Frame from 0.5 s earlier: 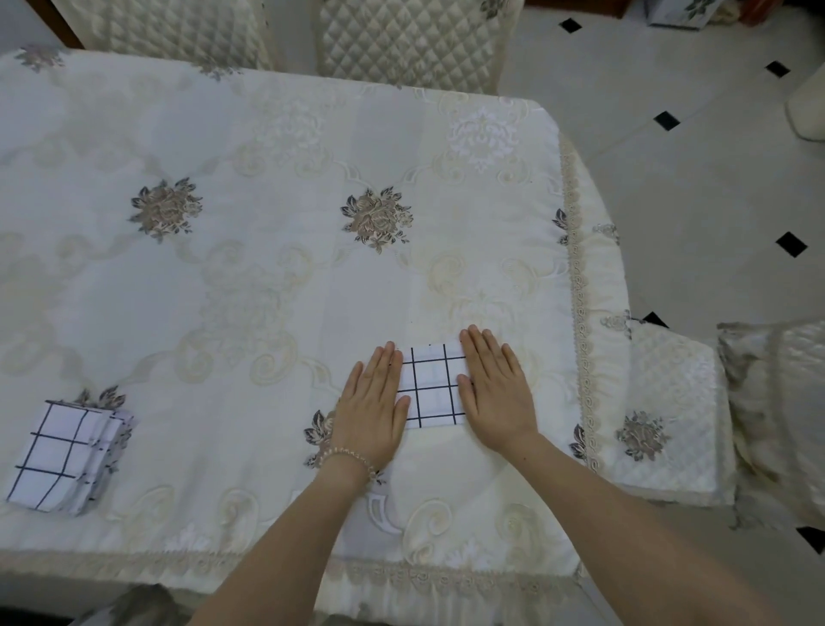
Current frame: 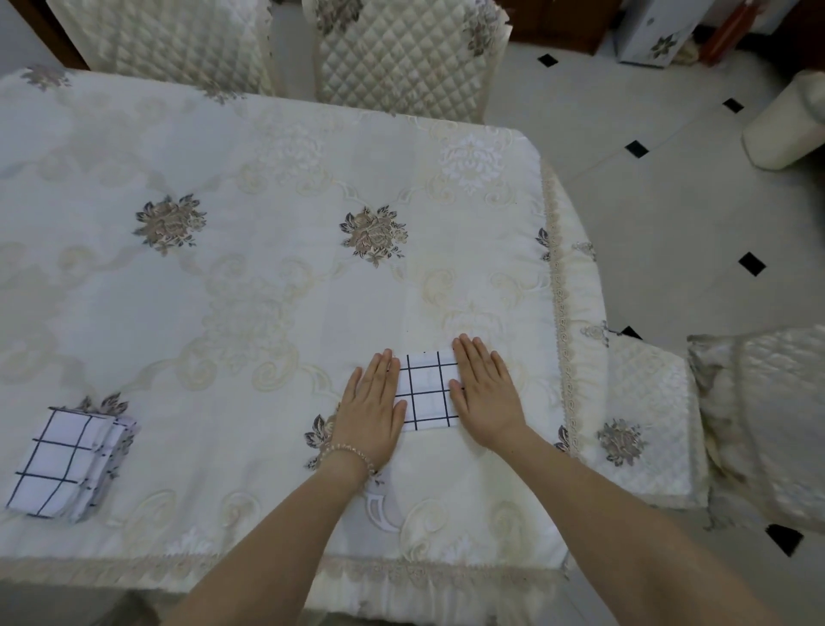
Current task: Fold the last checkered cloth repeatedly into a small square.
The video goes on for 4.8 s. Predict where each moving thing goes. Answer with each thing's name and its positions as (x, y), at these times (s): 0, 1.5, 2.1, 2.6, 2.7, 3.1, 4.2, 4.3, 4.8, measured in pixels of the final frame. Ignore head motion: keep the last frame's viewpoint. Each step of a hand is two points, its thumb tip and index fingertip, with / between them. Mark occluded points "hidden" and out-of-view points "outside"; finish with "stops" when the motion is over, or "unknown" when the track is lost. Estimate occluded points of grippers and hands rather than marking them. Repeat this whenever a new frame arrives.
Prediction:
white checkered cloth: (428, 388) (431, 430) (436, 415) (442, 411) (440, 410) (437, 411) hidden hidden (438, 408)
left hand: (397, 398)/(388, 364) (382, 449)/(395, 452) (363, 452)/(387, 423) (406, 417)/(388, 439) (405, 414)/(391, 436) (405, 411)/(396, 423) (435, 420)/(436, 376) (433, 420)/(436, 376) (420, 415)/(418, 378)
right hand: (455, 378)/(460, 342) (490, 485)/(468, 439) (463, 446)/(467, 462) (465, 429)/(472, 431) (467, 423)/(475, 428) (466, 424)/(482, 423) (445, 385)/(455, 355) (445, 385)/(455, 354) (457, 398)/(468, 364)

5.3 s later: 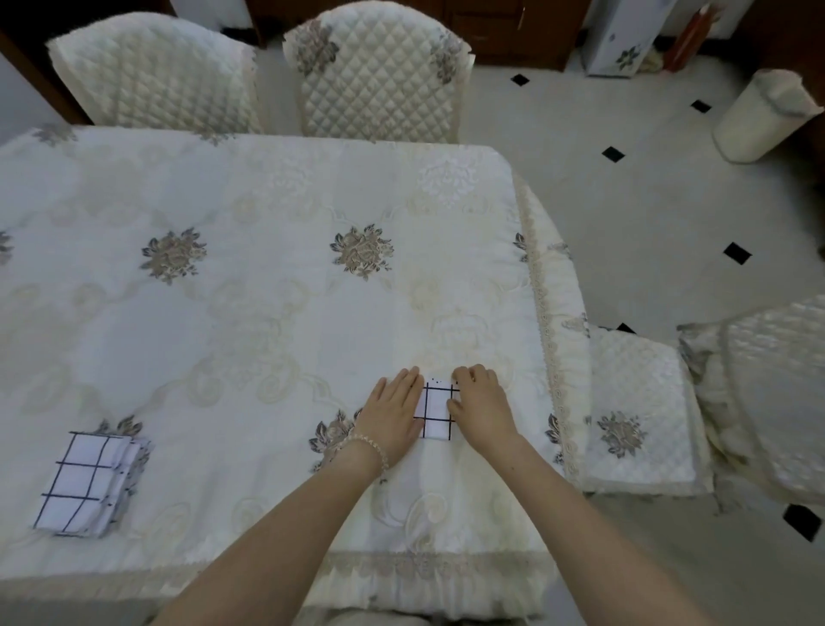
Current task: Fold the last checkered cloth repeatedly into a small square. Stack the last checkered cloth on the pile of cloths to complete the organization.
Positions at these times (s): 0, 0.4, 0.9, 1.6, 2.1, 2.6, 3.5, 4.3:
white checkered cloth: (437, 409) (432, 422) (419, 394) (165, 435) (78, 477) (91, 472) (87, 459) (78, 482)
pile of folded checkered cloths: (90, 484) (90, 484) (90, 484) (90, 484) (90, 484) (105, 486) (102, 468) (95, 491)
left hand: (420, 409)/(418, 368) (402, 418)/(384, 374) (411, 430)/(414, 436) (127, 454)/(124, 447) (33, 500)/(31, 480) (57, 482)/(56, 486) (80, 486)/(77, 453) (48, 503)/(39, 474)
right hand: (456, 397)/(457, 380) (461, 418)/(466, 411) (444, 403)/(446, 389) (196, 450)/(199, 452) (99, 497)/(107, 513) (119, 473)/(114, 476) (106, 467)/(98, 457) (80, 491)/(93, 440)

